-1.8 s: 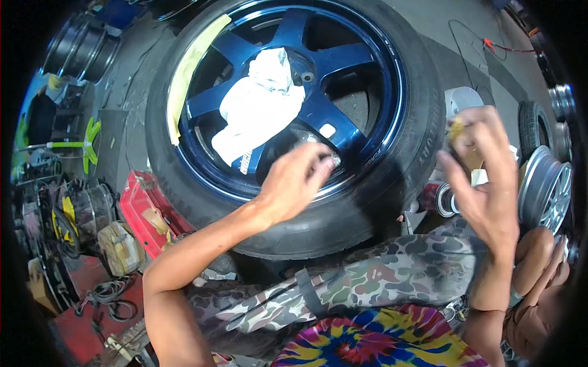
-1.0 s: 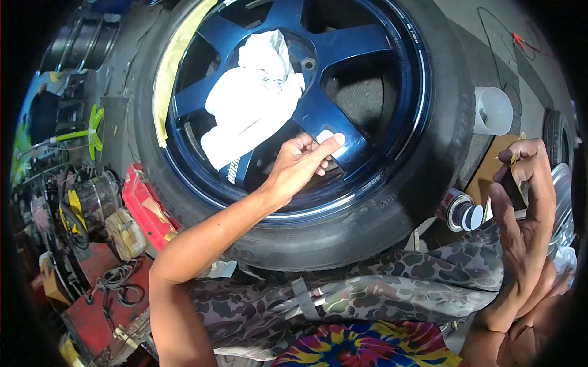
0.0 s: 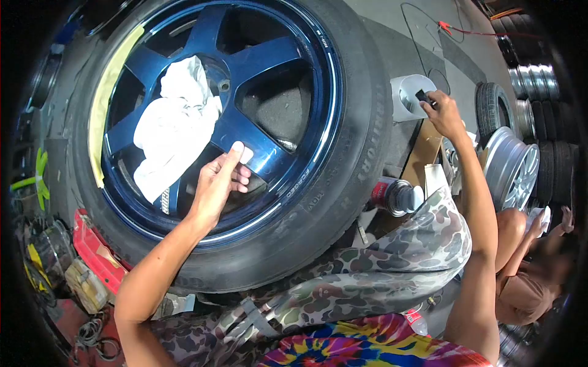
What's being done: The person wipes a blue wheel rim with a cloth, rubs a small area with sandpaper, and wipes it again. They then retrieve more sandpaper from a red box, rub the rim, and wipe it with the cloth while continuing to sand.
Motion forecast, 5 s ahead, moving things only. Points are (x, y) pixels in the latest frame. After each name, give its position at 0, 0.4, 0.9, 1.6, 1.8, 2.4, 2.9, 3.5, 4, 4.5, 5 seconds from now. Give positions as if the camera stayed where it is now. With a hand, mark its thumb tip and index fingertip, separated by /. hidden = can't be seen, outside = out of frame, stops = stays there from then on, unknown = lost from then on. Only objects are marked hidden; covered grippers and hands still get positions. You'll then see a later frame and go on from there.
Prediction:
folded yellow and black sandpaper: (424, 97) (412, 103) (435, 87) (453, 63) (450, 71) (434, 72) (431, 77) (428, 78) (459, 78) (419, 80) (258, 177)
white cloth: (176, 124) (176, 124) (176, 124) (176, 124) (176, 124) (176, 124) (176, 124) (176, 124) (176, 124) (176, 124) (170, 134)
left hand: (241, 144)/(248, 159) (261, 164)/(252, 174) (231, 147)/(240, 167) (239, 158)/(246, 171) (230, 151)/(237, 163) (259, 169)/(255, 184) (244, 148)/(246, 167) (247, 153)/(244, 171) (251, 158)/(248, 176) (204, 153)/(193, 134) (202, 159)/(196, 137)
right hand: (422, 100)/(424, 92) (411, 105)/(416, 103) (432, 88)/(440, 87) (452, 69)/(461, 72) (449, 77)/(456, 81) (433, 79)/(442, 88) (430, 83)/(438, 88) (427, 85)/(434, 90) (455, 80)/(465, 88) (419, 86)/(434, 95) (270, 188)/(258, 169)

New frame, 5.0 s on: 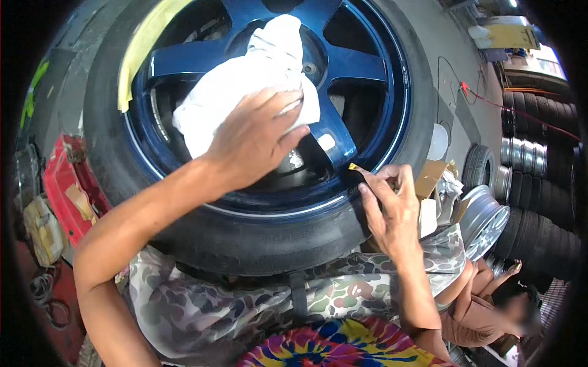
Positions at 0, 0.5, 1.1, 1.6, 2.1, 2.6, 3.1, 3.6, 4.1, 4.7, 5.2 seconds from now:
folded yellow and black sandpaper: (359, 173) (356, 170) (352, 165) (353, 164) (349, 163) (339, 170) (340, 166) (341, 163) (343, 161) (331, 171) (337, 162)
left hand: (302, 132)/(296, 105) (326, 150)/(312, 86) (321, 146)/(309, 84) (321, 143)/(306, 85) (322, 141)/(309, 83) (314, 123)/(302, 84) stops
right hand: (366, 187)/(365, 167) (355, 180)/(358, 163) (350, 177)/(350, 154) (352, 174)/(352, 152) (349, 176)/(348, 152) (339, 187)/(334, 152) (341, 188)/(338, 149) (344, 187)/(338, 147) (347, 184)/(340, 146) (343, 184)/(334, 150) (340, 182)/(338, 150)

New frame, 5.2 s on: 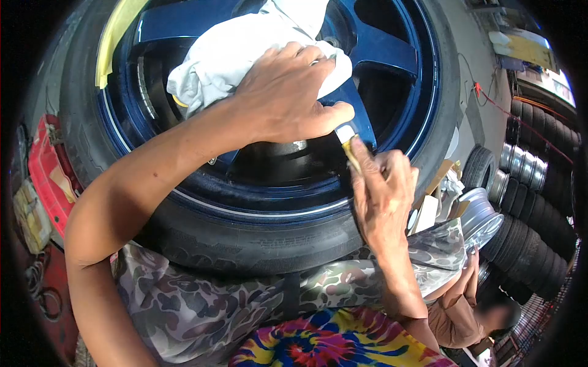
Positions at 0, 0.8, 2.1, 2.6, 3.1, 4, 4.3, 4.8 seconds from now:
folded yellow and black sandpaper: (351, 153) (352, 146) (348, 167) (341, 167) (351, 161) (369, 166) (365, 162) (364, 163)
left hand: (327, 106)/(320, 63) (327, 106)/(320, 63) (326, 107)/(321, 63) (326, 108)/(320, 63) (326, 108)/(320, 64) (342, 140)/(328, 66) (338, 128)/(323, 63) (339, 129)/(324, 63)
right hand: (351, 176)/(355, 141) (354, 169)/(355, 137) (356, 180)/(352, 144) (352, 182)/(350, 141) (359, 177)/(356, 137) (375, 182)/(371, 150) (370, 182)/(370, 148) (367, 182)/(369, 148)

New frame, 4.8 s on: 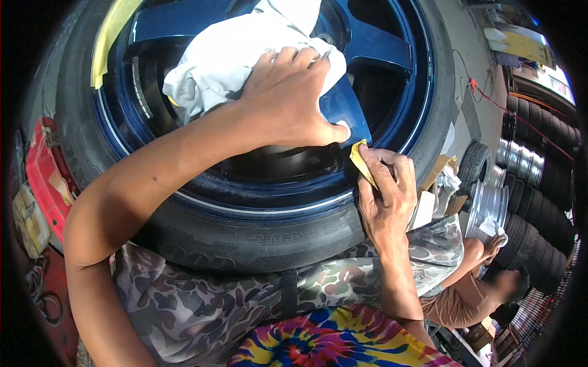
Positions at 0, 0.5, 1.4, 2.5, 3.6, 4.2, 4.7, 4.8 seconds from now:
folded yellow and black sandpaper: (359, 159) (363, 158) (361, 159) (342, 149) (341, 153) (344, 138) (343, 147) (342, 138)
left hand: (333, 125)/(317, 60) (332, 126)/(318, 62) (333, 126)/(321, 62) (324, 104)/(316, 55) stops
right hand: (363, 178)/(363, 143) (361, 177)/(363, 140) (361, 178)/(364, 140) (346, 168)/(351, 135) (341, 170)/(352, 138) (343, 167)/(353, 131) (343, 172)/(354, 136) (343, 165)/(354, 128)

